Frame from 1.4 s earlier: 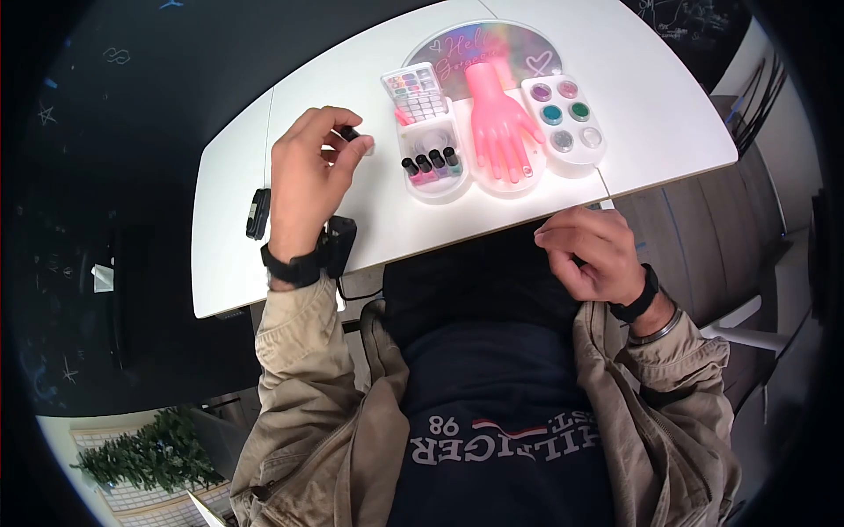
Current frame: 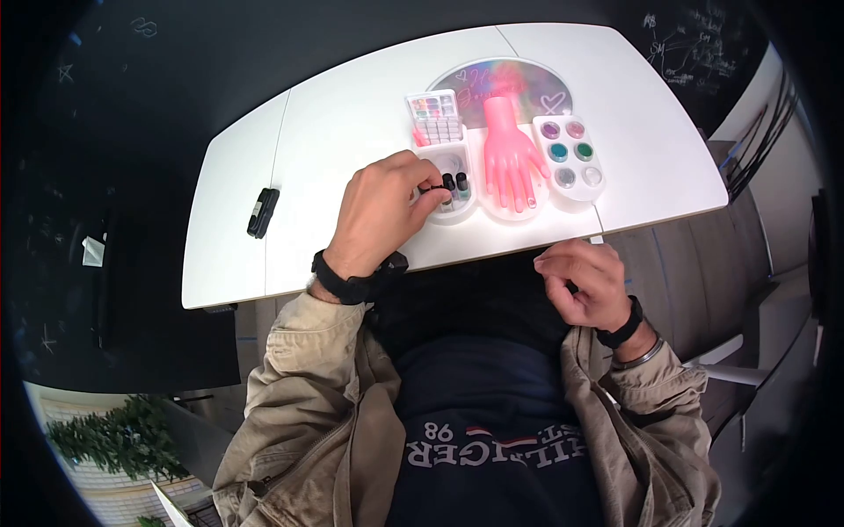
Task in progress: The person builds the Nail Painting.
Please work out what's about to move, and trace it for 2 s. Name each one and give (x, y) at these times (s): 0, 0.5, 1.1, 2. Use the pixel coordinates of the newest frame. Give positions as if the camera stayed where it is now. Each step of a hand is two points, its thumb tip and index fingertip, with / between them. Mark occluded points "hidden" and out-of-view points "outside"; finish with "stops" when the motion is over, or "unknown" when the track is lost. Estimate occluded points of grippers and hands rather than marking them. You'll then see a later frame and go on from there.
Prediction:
left hand: (444, 196)/(433, 184) (484, 320)/(481, 311) (492, 329)/(488, 324) (491, 330)/(486, 323)

